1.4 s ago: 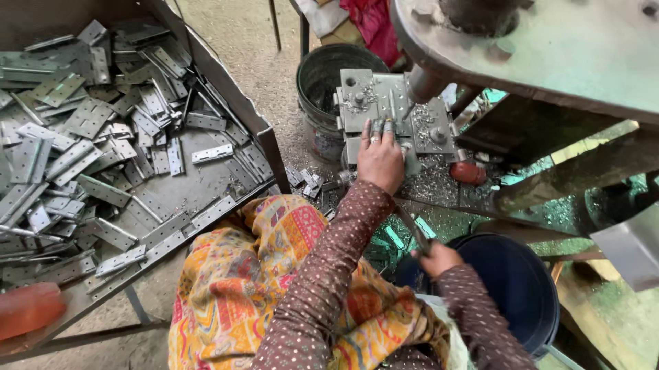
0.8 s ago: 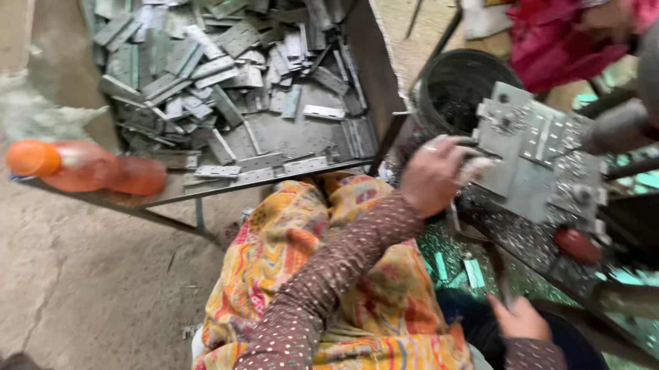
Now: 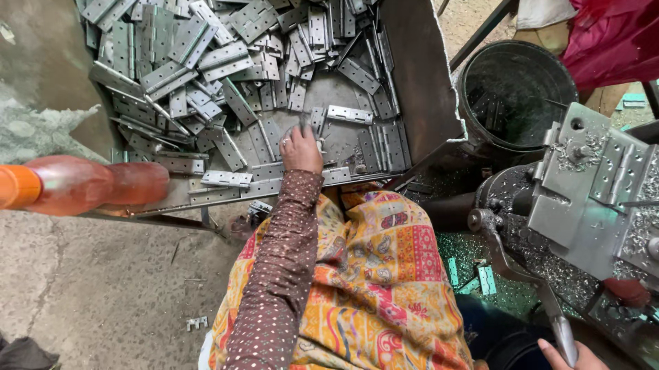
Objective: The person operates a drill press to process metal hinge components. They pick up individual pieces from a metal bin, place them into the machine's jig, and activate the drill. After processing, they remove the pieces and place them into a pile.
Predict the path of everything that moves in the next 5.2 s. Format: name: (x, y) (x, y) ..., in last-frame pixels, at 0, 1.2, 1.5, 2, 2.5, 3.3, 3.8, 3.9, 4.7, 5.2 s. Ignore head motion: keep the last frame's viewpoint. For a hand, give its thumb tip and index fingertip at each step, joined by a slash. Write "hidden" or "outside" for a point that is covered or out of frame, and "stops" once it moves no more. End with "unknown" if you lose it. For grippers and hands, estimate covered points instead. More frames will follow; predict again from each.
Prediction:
metal drill press lever handle: (556, 317) (549, 317) (544, 303) (529, 299) (522, 297) (498, 289) (499, 288) (510, 290) (493, 294) (524, 301)
steel butt hinge: (620, 173) (620, 173) (620, 173) (620, 173) (620, 173) (633, 151) (637, 129) (627, 136) hidden hidden
steel butt hinge: (314, 121) (314, 116) (356, 139) (599, 235) (588, 210) (590, 196) (595, 179) (585, 183) (602, 160) (597, 265)
left hand: (311, 141)/(309, 124) (305, 126)/(304, 122) (347, 134)/(343, 130) (585, 268)/(575, 221) (575, 234)/(571, 206) (571, 229)/(565, 210) (566, 211)/(564, 198) (569, 206)/(563, 197) (577, 194)/(565, 192) (571, 276)/(579, 268)
right hand: (530, 335)/(552, 338) (535, 331)/(549, 338) (530, 323)/(544, 329) (516, 316)/(537, 327) (505, 313)/(522, 325) (488, 304)/(500, 311) (487, 304)/(503, 309) (498, 312)/(515, 317) (477, 308)/(498, 306) (500, 319)/(529, 325)

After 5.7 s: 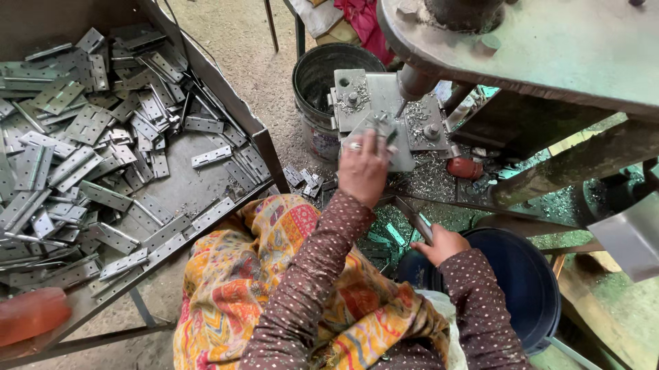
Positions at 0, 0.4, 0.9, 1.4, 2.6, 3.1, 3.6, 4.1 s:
metal drill press lever handle: (418, 222) (420, 223) (407, 229) (411, 228) (425, 230) stops
steel butt hinge: (376, 132) (390, 141) (391, 127) (388, 113) (395, 101) stops
steel butt hinge: (105, 196) (105, 196) (105, 196) (105, 196) (105, 196) (105, 201) (134, 186) (339, 118)
left hand: (382, 149)/(375, 129) (395, 162)/(389, 144) (390, 155)/(385, 144) (387, 142)/(384, 136) (350, 160)/(349, 150) (148, 202)/(116, 198) (149, 201)/(132, 187) (335, 148)/(333, 130)
right hand: (411, 244)/(435, 239) (414, 243)/(437, 239) (407, 250)/(419, 246) (408, 247)/(421, 244) (439, 243)/(458, 243) unknown

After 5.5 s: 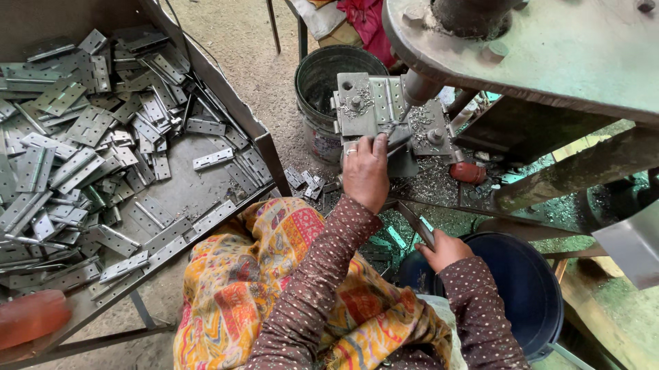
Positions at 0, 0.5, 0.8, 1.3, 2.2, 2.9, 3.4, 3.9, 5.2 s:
metal drill press lever handle: (419, 226) (440, 245) (440, 245) (440, 245) (429, 232) (422, 229) (423, 225) (418, 235) (410, 240)
steel butt hinge: (388, 101) (388, 101) (388, 101) (388, 101) (388, 101) (388, 101) (385, 102) (385, 86) hidden
steel butt hinge: (392, 142) (424, 201) (440, 216) (430, 217) (396, 163) (392, 149) (390, 144) (386, 128) (381, 118)
left hand: (373, 155)/(379, 134) (407, 214)/(402, 198) (423, 233)/(417, 214) (417, 232)/(418, 216) (398, 207)/(368, 184) (397, 172)/(385, 158) (398, 171)/(388, 165) (396, 162)/(388, 156) (383, 150)/(382, 152)
right hand: (416, 245)/(436, 242) (441, 227)/(441, 216) (450, 217)/(442, 221) (448, 220)/(443, 218) (432, 223)/(435, 214) (421, 232)/(432, 221) (416, 235)/(432, 226) (412, 248)/(427, 243) (411, 255)/(426, 249)

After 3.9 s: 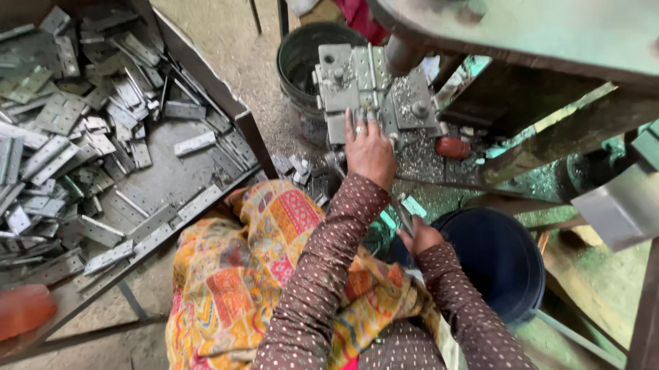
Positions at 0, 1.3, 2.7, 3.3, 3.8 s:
steel butt hinge: (373, 111) (368, 101) (374, 117) (383, 131) (379, 124)
left hand: (382, 146)/(374, 140) (370, 135)/(369, 136) (395, 136)/(391, 129) (390, 153)/(381, 132) (380, 142)/(378, 127)

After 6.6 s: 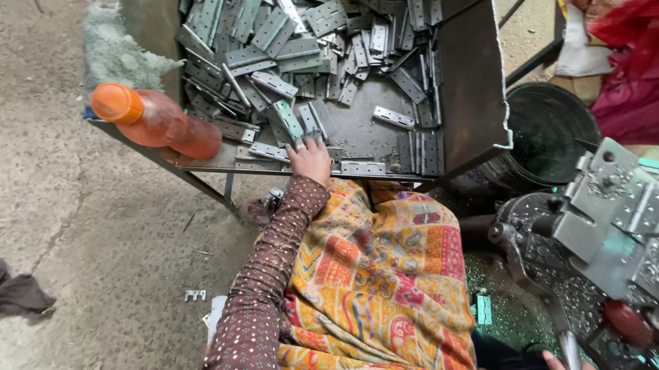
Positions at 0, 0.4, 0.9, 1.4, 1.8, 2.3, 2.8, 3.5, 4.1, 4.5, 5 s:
metal drill press lever handle: (561, 324) (563, 333) (562, 330) (564, 336) (556, 337) hidden hidden (509, 325) (522, 317) (506, 320) (501, 316)
steel butt hinge: (638, 209) (638, 209) (638, 209) (638, 209) (638, 209) (638, 209) (638, 209) (638, 209) outside (645, 180) (654, 177)
steel butt hinge: (312, 121) (323, 108) (325, 109) (342, 104) (490, 140) (637, 246) (641, 227) (622, 234) (627, 214) (612, 223) (621, 221)
left hand: (319, 147)/(316, 139) (345, 138)/(334, 103) (341, 118)/(315, 97) (337, 116)/(329, 97) (491, 162)/(495, 130) (643, 304)/(616, 261) (646, 263)/(646, 233) (610, 266)/(611, 243) (612, 251)/(614, 231) (602, 250)/(599, 237) (600, 251)/(601, 239)
right hand: (540, 338)/(557, 352) (538, 340)/(555, 353) (545, 347)/(561, 357) (553, 347)/(567, 359) (541, 343)/(557, 354) unknown

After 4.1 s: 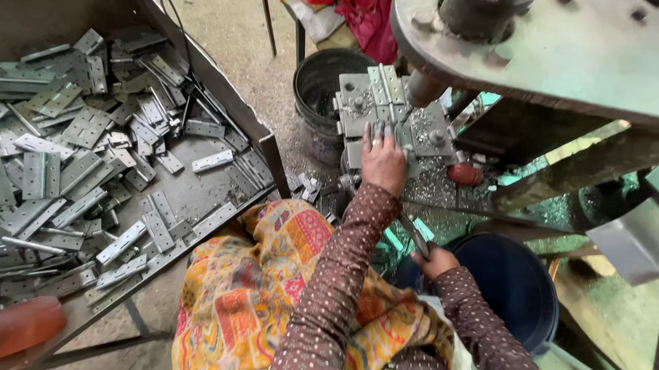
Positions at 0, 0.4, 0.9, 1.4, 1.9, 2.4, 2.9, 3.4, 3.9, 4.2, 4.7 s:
steel butt hinge: (392, 125) (391, 137) (391, 133) (391, 118) (391, 109) (401, 174) (377, 146) (391, 157) (396, 145) (395, 136) (391, 116)
left hand: (401, 156)/(395, 141) (396, 159)/(393, 151) (394, 162)/(392, 152) (395, 150)/(389, 150) (396, 139)/(391, 145) (405, 196)/(403, 181) (412, 158)/(409, 148) (404, 177)/(390, 158) (398, 168)/(394, 158) (398, 159)/(394, 152) (398, 151)/(392, 153)
right hand: (413, 258)/(427, 258) (411, 260)/(427, 260) (408, 259)/(422, 259) (410, 259)/(424, 257) (408, 259)/(422, 260) (418, 255)/(438, 255) (426, 256)/(446, 257) (420, 250)/(443, 252) (409, 262)/(423, 263) (420, 259)/(437, 257) (422, 258)/(439, 257)

